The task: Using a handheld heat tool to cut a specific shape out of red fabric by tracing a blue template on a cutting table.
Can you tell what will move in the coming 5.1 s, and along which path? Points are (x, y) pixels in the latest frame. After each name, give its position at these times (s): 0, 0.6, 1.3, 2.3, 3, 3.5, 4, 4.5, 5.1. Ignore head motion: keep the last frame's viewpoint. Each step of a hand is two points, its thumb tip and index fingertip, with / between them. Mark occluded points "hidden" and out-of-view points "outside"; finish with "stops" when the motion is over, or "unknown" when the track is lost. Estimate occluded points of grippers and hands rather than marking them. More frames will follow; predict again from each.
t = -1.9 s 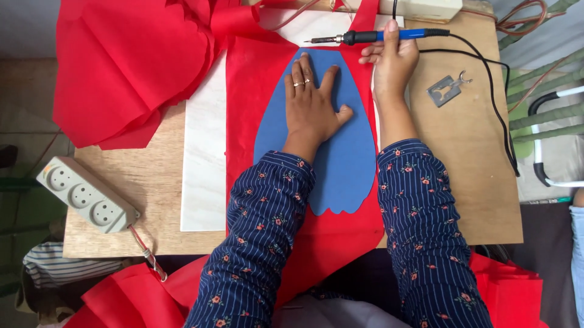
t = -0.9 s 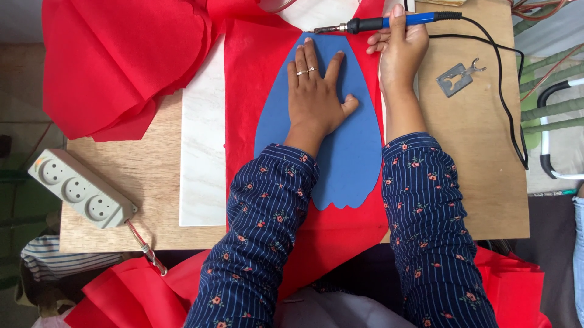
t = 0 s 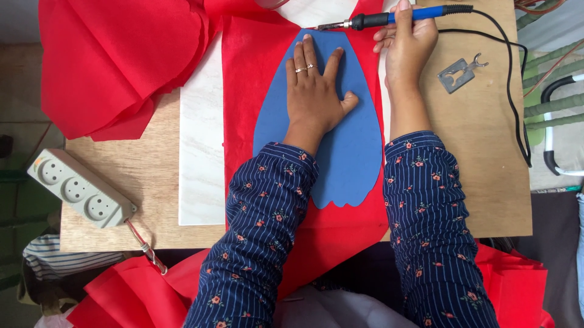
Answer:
blue and black soldering iron: (389, 18) (400, 20) (408, 21) (426, 22) (404, 17) (385, 18) (386, 19) (399, 20) (412, 20)
right hand: (406, 2)/(393, 14) (415, 4)/(402, 14) (424, 8)/(412, 15) (444, 9)/(431, 15) (418, 7)/(410, 9) (399, 8)/(390, 8) (400, 5)/(392, 9) (413, 3)/(406, 6) (425, 6)/(416, 10)

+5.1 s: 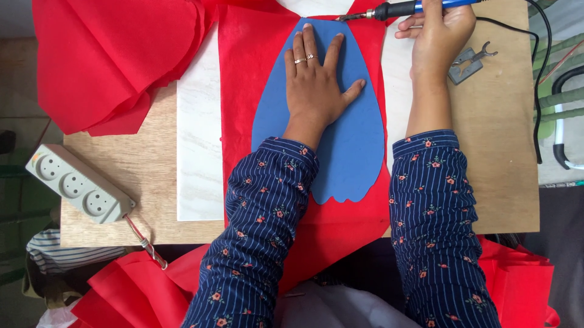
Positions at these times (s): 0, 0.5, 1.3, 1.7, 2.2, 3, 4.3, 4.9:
blue and black soldering iron: (415, 6) (425, 9) (431, 10) (426, 18) (416, 39) (404, 69) (400, 80) (405, 90)
left hand: (365, 79)/(338, 34) (365, 79)/(338, 33) (364, 78)/(338, 33) (364, 76)/(339, 33) (362, 75)/(346, 41) (362, 89)/(347, 40) (366, 94)/(348, 45) (365, 96)/(353, 66)
right hand: outside outside outside (442, 4)/(432, 13) (422, 32)/(422, 37) (399, 63)/(403, 66) (394, 79)/(397, 77) (397, 88)/(401, 86)

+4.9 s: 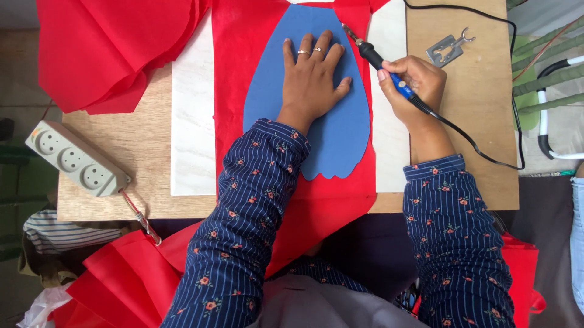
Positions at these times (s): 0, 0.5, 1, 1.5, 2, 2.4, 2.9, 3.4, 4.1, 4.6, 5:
blue and black soldering iron: (386, 69) (390, 81) (388, 81) (392, 92) (397, 106) (399, 119) (400, 128) (400, 133) (401, 147) (403, 156) (402, 164)
left hand: (351, 79)/(340, 51) (355, 90)/(342, 46) (354, 89)/(341, 46) (353, 87)/(346, 59) (353, 87)/(346, 61) (351, 86)/(342, 68) (352, 98)/(349, 80) (358, 120)/(353, 90) (356, 119)/(355, 102) (358, 132)/(359, 104) (357, 131)/(360, 109)
right hand: (379, 68)/(383, 66) (383, 84)/(388, 80) (380, 81)/(385, 79) (384, 94)/(390, 91) (389, 108)/(396, 107) (392, 120)/(399, 120) (392, 128)/(400, 129) (391, 133)/(398, 133) (395, 148)/(402, 150) (396, 159)/(403, 161) (394, 167)/(403, 169)

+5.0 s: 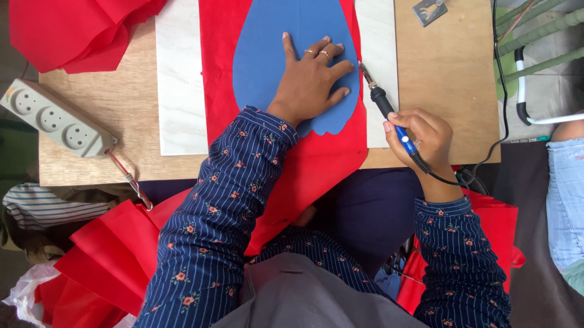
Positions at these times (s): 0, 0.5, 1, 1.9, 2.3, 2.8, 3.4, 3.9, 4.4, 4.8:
blue and black soldering iron: (392, 117) (388, 127) (386, 135) (380, 150) (374, 158) (367, 167) (360, 176) (413, 164) (532, 75) (458, 47)
left hand: (348, 90)/(350, 67) (350, 96)/(350, 74) (349, 95)/(347, 85) (346, 100)/(349, 86) (345, 102)/(349, 86) (346, 104)/(350, 84) stops
right hand: (385, 120)/(394, 122) (382, 132)/(390, 132) (379, 138)/(387, 140) (374, 153)/(381, 156) (369, 159)/(376, 166) (362, 168)/(373, 183) (355, 176)/(367, 195) (412, 164)/(414, 171) (543, 75)/(539, 69) (453, 45)/(464, 38)

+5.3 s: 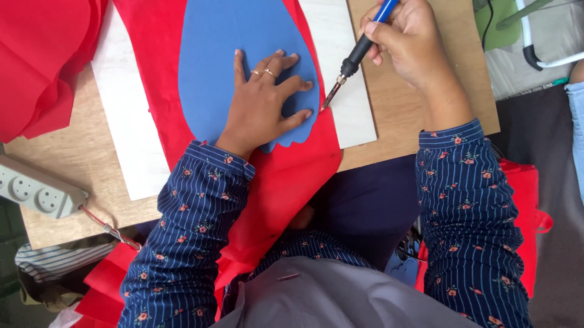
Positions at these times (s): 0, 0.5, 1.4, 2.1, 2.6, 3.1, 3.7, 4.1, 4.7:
blue and black soldering iron: (374, 26) (369, 23) (361, 15) (353, 13) (352, 12) (348, 3) (350, 7) (357, 41) (359, 93)
right hand: (367, 24)/(376, 15) (361, 19)/(367, 19) (354, 13)/(358, 9) (345, 11)/(346, 11) (344, 10)/(346, 13) outside/(342, 6) (343, 2)/(343, 6) (348, 39)/(358, 22) (356, 90)/(375, 79)

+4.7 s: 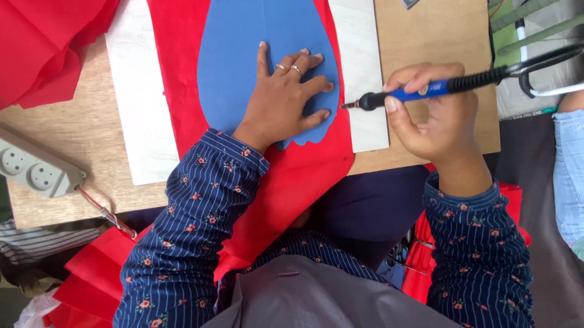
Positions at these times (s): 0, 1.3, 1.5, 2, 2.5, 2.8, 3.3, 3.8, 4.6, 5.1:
blue and black soldering iron: (392, 97) (417, 41) (414, 40) (409, 34) (399, 45) (395, 52) (382, 63) (376, 109) (378, 109) (371, 90)
left hand: (326, 113)/(328, 88) (327, 112)/(328, 86) (326, 105)/(328, 87) (324, 100)/(327, 86) (324, 100)/(327, 85) (326, 102)/(325, 73) (325, 103)/(324, 74) (325, 104)/(325, 73) (327, 104)/(325, 74) (328, 103)/(321, 64)
right hand: (389, 93)/(412, 84) (412, 35)/(433, 23) (408, 35)/(429, 20) (405, 27)/(425, 11) (391, 38)/(410, 20) (389, 44)/(408, 24) (381, 61)/(398, 47) (369, 117)/(388, 114) (377, 111)/(398, 104) (365, 94)/(383, 89)

